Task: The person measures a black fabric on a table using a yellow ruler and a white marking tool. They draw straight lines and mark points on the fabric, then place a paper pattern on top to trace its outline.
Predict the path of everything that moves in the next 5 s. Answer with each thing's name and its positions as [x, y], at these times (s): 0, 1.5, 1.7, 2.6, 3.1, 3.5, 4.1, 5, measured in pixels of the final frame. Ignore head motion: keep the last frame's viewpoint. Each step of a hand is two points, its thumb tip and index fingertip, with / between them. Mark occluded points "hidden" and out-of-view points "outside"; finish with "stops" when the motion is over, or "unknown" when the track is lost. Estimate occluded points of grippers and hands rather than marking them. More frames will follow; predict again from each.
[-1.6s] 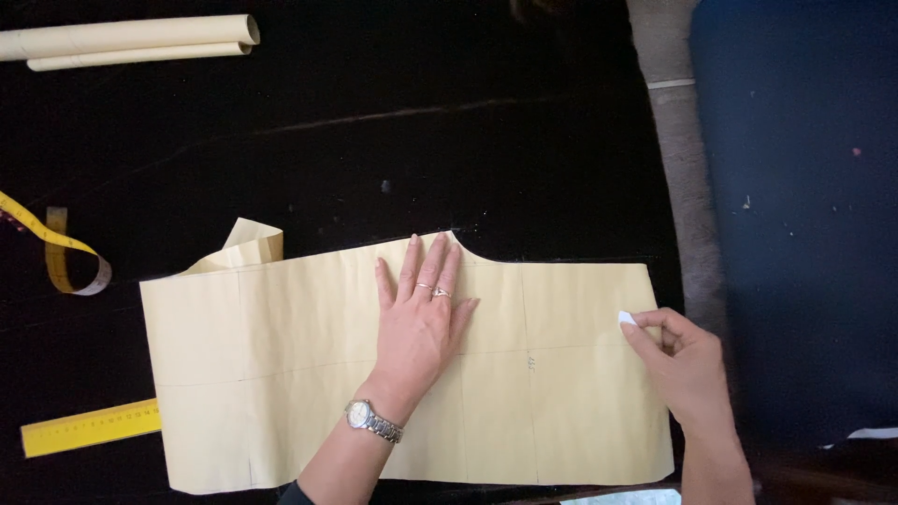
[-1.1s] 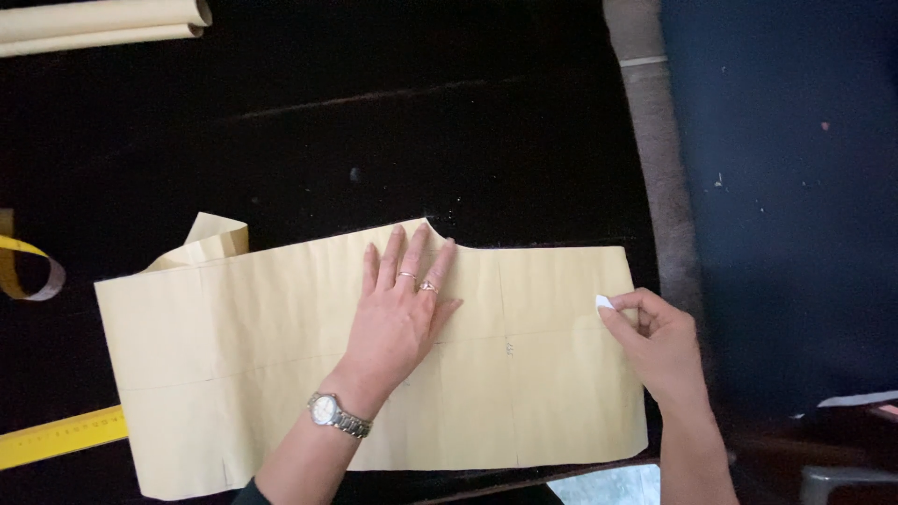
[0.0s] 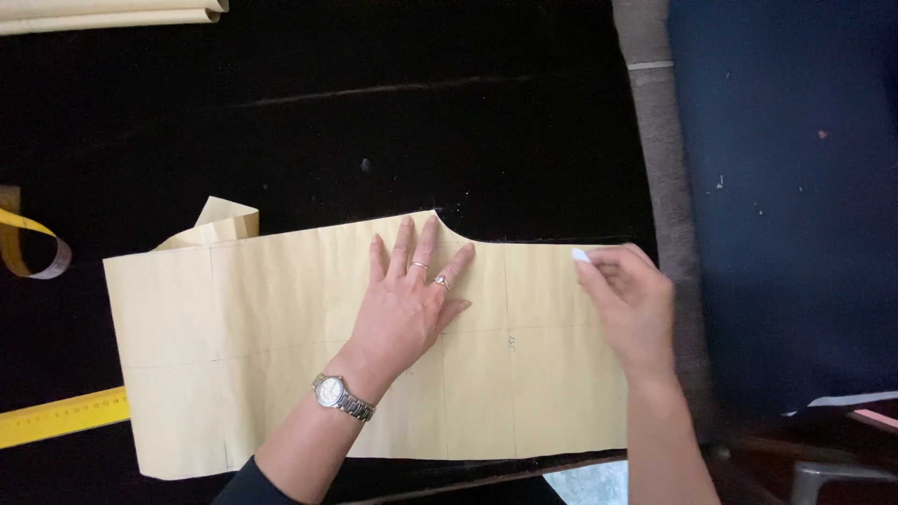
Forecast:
white tailor's chalk: [579, 257] [447, 213] [446, 214] [548, 202] [460, 223] [449, 220] [464, 228] [471, 237]
left hand: [467, 304]/[470, 250] [450, 289]/[465, 251] stops
right hand: [578, 265]/[583, 257] [456, 223]/[451, 212] [452, 222]/[447, 213] [555, 210]/[553, 192] [464, 230]/[462, 222] [454, 228]/[452, 224] [471, 233]/[471, 230] [481, 239]/[484, 244]

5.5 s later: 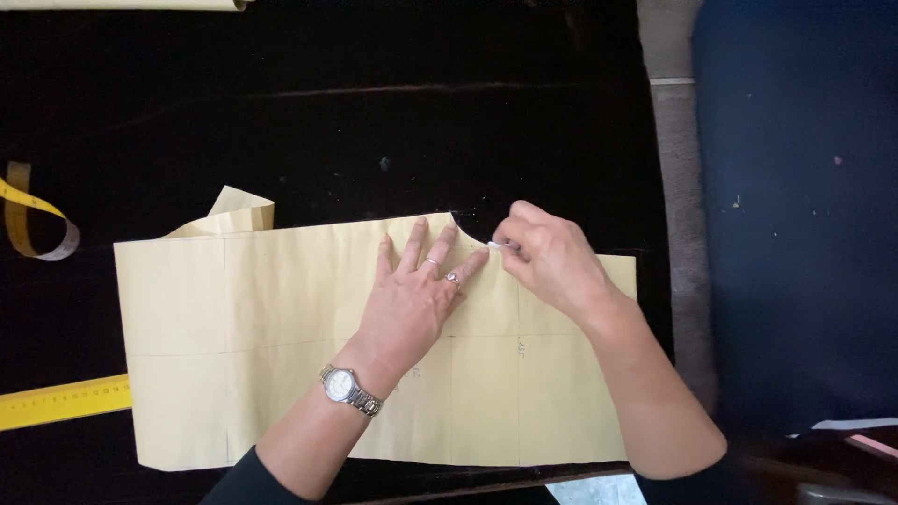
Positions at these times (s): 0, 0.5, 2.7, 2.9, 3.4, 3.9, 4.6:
white tailor's chalk: [495, 245] [495, 246] [484, 422] [487, 369] [469, 230] [459, 221] [486, 257]
pale yellow paper pattern: [382, 341] [382, 341] outside outside stops
left hand: [460, 298]/[482, 255] [460, 295]/[490, 255] outside [155, 165]/[142, 129] [428, 215]/[434, 205] [438, 213]/[444, 209] [443, 216]/[447, 213]
right hand: [503, 247]/[512, 254] [509, 245]/[515, 254] [483, 426]/[489, 415] [489, 372]/[493, 361] [474, 240]/[475, 225] [465, 228]/[464, 220] [491, 261]/[490, 255]

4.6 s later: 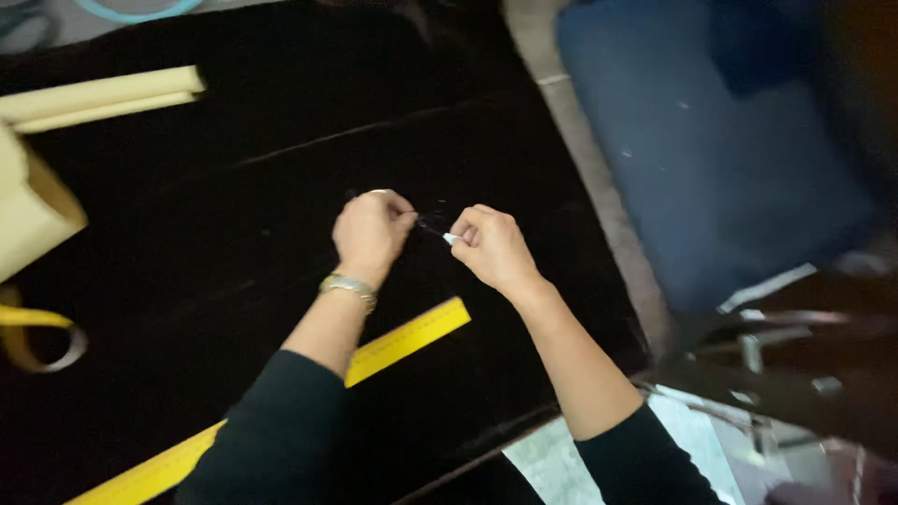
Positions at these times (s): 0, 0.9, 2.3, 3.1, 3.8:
white tailor's chalk: [452, 238] [491, 325] [502, 353] [487, 304] [478, 280]
left hand: [406, 219]/[408, 217] [416, 250]/[410, 247] [350, 299]/[348, 288] [344, 306]/[343, 293] [354, 301]/[353, 305]
right hand: [457, 241]/[454, 236] [496, 326]/[494, 329] [511, 354]/[512, 348] [497, 305]/[498, 300] [487, 259]/[490, 261]

